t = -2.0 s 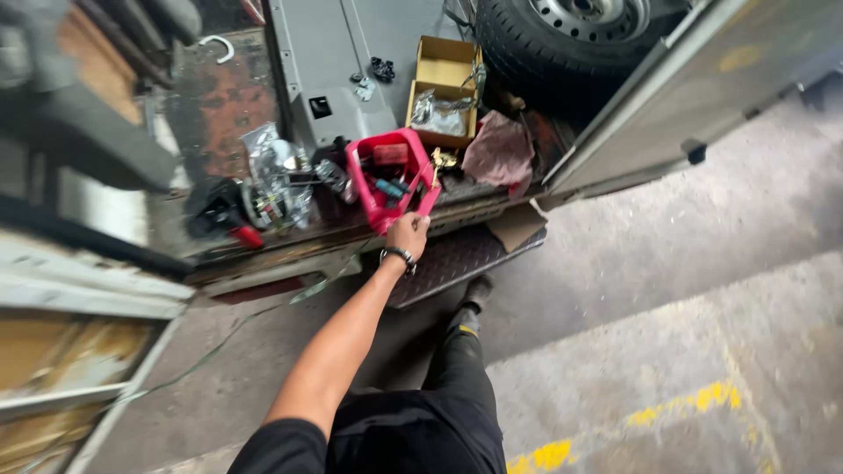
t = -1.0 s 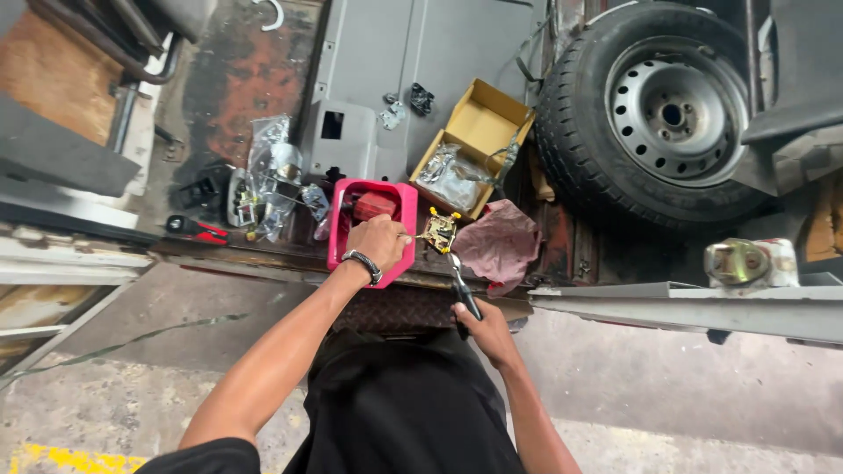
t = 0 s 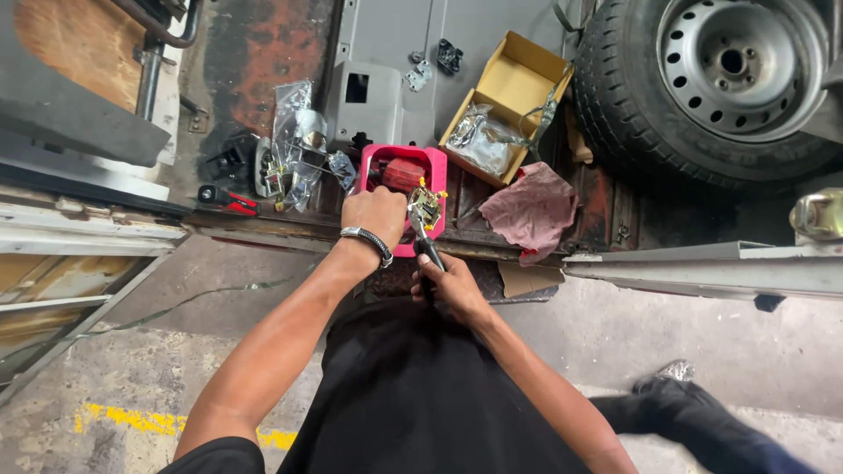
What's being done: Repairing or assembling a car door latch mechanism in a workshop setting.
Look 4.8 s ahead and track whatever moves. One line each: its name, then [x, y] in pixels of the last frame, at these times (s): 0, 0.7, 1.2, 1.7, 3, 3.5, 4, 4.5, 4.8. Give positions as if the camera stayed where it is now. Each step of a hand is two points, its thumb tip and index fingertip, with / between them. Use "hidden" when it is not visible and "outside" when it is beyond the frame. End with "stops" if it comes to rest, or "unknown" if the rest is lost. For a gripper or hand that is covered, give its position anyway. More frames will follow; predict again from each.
black-handled pliers: [423, 242] [441, 245] [444, 247] [450, 253] [460, 259] [450, 259] [446, 261] [443, 262] [448, 249]
brass door latch with yellow clips: [425, 207] [449, 211] [465, 217] [480, 215] [510, 212] [486, 211] [469, 215] [471, 217] [468, 204]
thin brass linkage rod: hidden hidden hidden hidden [447, 212] [433, 215] [422, 218] [423, 220] [429, 212]
left hand: [394, 212]/[393, 213] [413, 211]/[410, 213] [416, 221]/[414, 221] [438, 226]/[434, 227] [435, 226]/[439, 211] [417, 227]/[418, 220] [405, 233]/[413, 215] [405, 231]/[406, 232] [424, 223]/[418, 220]
right hand: [422, 257]/[418, 266] [437, 261]/[432, 270] [435, 263]/[429, 277] [433, 263]/[439, 285] [445, 281]/[437, 265] [439, 281]/[429, 278] [434, 283]/[427, 289] [431, 282]/[430, 295] [436, 265]/[437, 273]

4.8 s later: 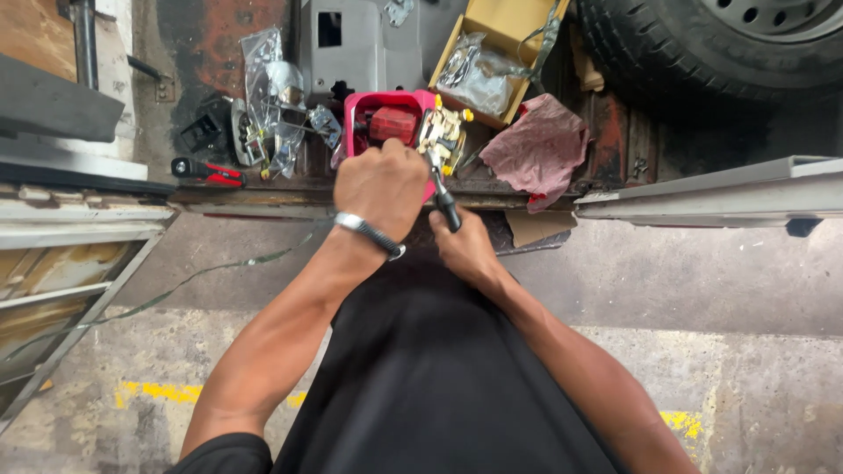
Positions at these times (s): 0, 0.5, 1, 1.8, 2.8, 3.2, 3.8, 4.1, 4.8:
black-handled pliers: [443, 198] [461, 186] [468, 192] [468, 205] [469, 214] [471, 212] [464, 213] [465, 210] [474, 194]
brass door latch with yellow clips: [443, 134] [481, 120] [449, 136] [447, 169] [463, 182] [462, 179] [451, 181] [454, 179] [442, 161]
thin brass linkage rod: [412, 157] [422, 142] [404, 147] [399, 157] [418, 174] [424, 183] [413, 183] [415, 183] [411, 168]
left hand: [409, 169]/[403, 167] [412, 147]/[408, 143] [398, 156]/[399, 153] [404, 175]/[400, 177] [411, 178]/[412, 175] [421, 190]/[414, 197] [407, 188]/[405, 190] [409, 187]/[407, 191] [406, 170]/[406, 172]
right hand: [431, 215]/[433, 224] [449, 208]/[457, 228] [457, 219]/[453, 207] [467, 233]/[471, 238] [464, 236]/[472, 242] [472, 225]/[482, 223] [462, 232]/[472, 229] [468, 228]/[477, 225] [474, 217]/[480, 200]

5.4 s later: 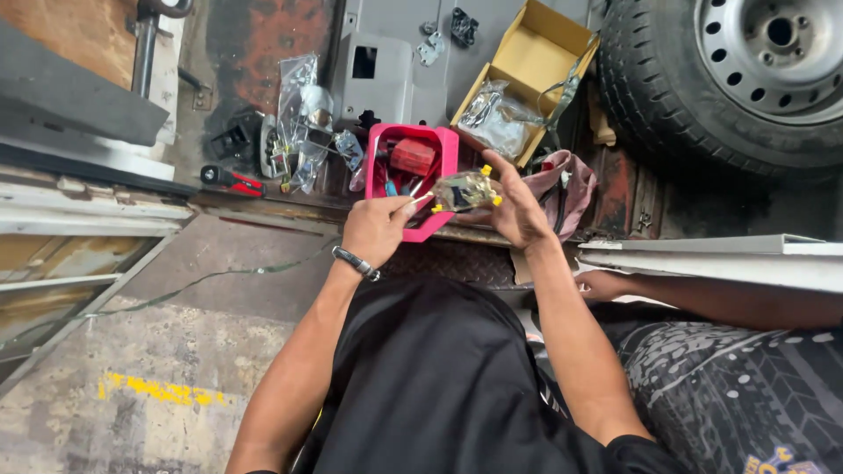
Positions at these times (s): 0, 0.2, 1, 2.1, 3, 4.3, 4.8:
brass door latch with yellow clips: [466, 192] [463, 207] [469, 237] [485, 217] [470, 286] [465, 289] [475, 268]
thin brass linkage rod: [418, 200] [417, 209] [410, 233] [441, 229] [422, 282] [419, 285] [435, 280]
left hand: [411, 208]/[413, 203] [410, 214]/[410, 209] [392, 242]/[401, 228] [432, 243]/[440, 228] [389, 284]/[406, 265] [416, 296]/[411, 284] [426, 292]/[444, 289]
right hand: [515, 178]/[492, 155] [471, 191]/[468, 180] [464, 227]/[465, 208] [495, 226]/[524, 210] [465, 283]/[464, 259] [478, 279]/[482, 268] [481, 272]/[505, 265]

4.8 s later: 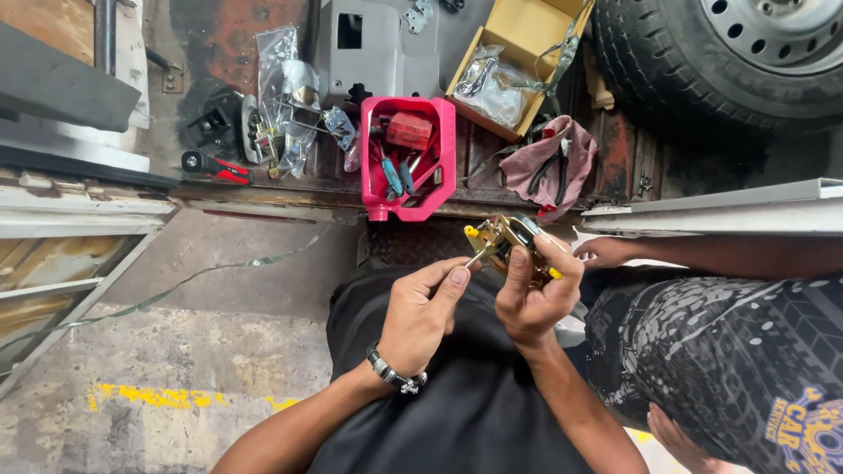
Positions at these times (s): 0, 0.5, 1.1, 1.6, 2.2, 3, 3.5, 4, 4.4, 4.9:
brass door latch with yellow clips: [512, 246] [502, 228] [512, 224] [532, 237] [555, 265] [534, 292] [566, 252] [568, 231] [566, 231] [589, 228]
thin brass linkage rod: [470, 262] [470, 253] [472, 253] [485, 242] [505, 255] [491, 279] [514, 257] [528, 265] [497, 267] [469, 241]
left hand: [464, 275]/[479, 270] [458, 266]/[476, 274] [437, 198]/[432, 194] [472, 214]/[471, 193] [472, 265]/[496, 247] [458, 283]/[471, 261] [515, 272]/[519, 252] [511, 268]/[532, 281] [488, 266]/[517, 244] [574, 250]/[563, 230]
right hand: [519, 250]/[544, 241] [495, 237]/[510, 239] [509, 226]/[519, 225] [547, 234]/[556, 234] [568, 261]/[578, 253] [529, 290]/[530, 276] [573, 256]/[588, 251] [562, 234]/[581, 243] [551, 244]/[568, 246] [569, 241]/[592, 245]

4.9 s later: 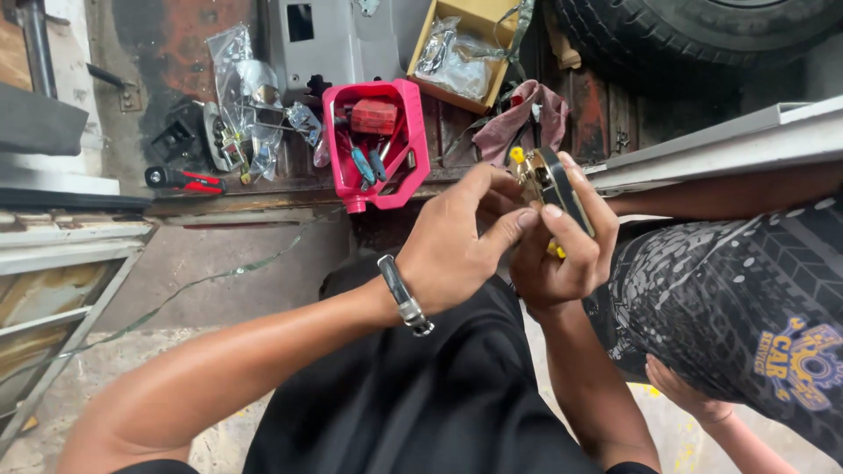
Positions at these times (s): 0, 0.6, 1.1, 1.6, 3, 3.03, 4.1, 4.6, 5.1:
brass door latch with yellow clips: [547, 191] [551, 181] [535, 186] [528, 178] [527, 172] [528, 173] [510, 183] [495, 187] [486, 198]
thin brass linkage rod: [429, 218] [401, 179] hidden hidden [498, 162] [500, 162] [419, 272] [423, 203] hidden
left hand: [534, 216]/[523, 196] [492, 182]/[506, 151] [497, 174]/[497, 185] [491, 164]/[465, 208] [486, 182]/[497, 196] [487, 183]/[499, 198] [461, 178]/[475, 212] [456, 227]/[470, 203] [425, 230]/[421, 217]
right hand: [527, 206]/[549, 208] [559, 177]/[571, 179] [539, 188]/[560, 181] [505, 189]/[540, 180] [522, 183]/[546, 174] [525, 185]/[550, 176] [500, 184]/[525, 207] [485, 207]/[508, 208] [482, 199]/[498, 196]

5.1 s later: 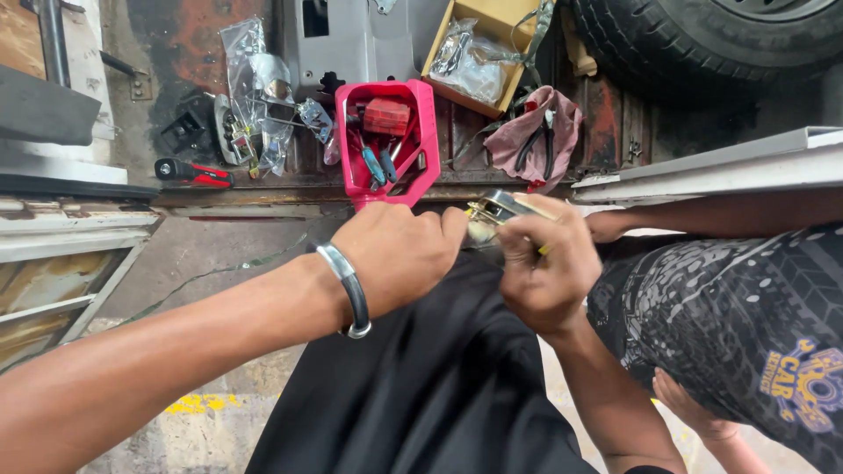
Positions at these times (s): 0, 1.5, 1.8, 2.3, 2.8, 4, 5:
brass door latch with yellow clips: [503, 220] [482, 273] [448, 290] [485, 272] [480, 190] [471, 135] [471, 135]
thin brass linkage rod: hidden [349, 56] [381, 28] [393, 28] stops
pink rag: [536, 136] [536, 136] [536, 136] [536, 136] [536, 136] [569, 91] [512, 132]
silver latch with rod: [315, 118] [315, 118] [315, 118] [315, 118] [315, 118] [306, 92] [282, 75]
left hand: [438, 247]/[434, 233] [335, 38]/[341, 38] outside/[372, 1] [306, 183]/[317, 188] [297, 233]/[305, 238] [261, 137]/[263, 139] [256, 98]/[261, 105]
right hand: [498, 220]/[515, 219] [505, 272]/[511, 260] [474, 288]/[478, 278] [500, 266]/[504, 255] [485, 186]/[499, 171] [513, 86]/[502, 77] [525, 55]/[510, 69]

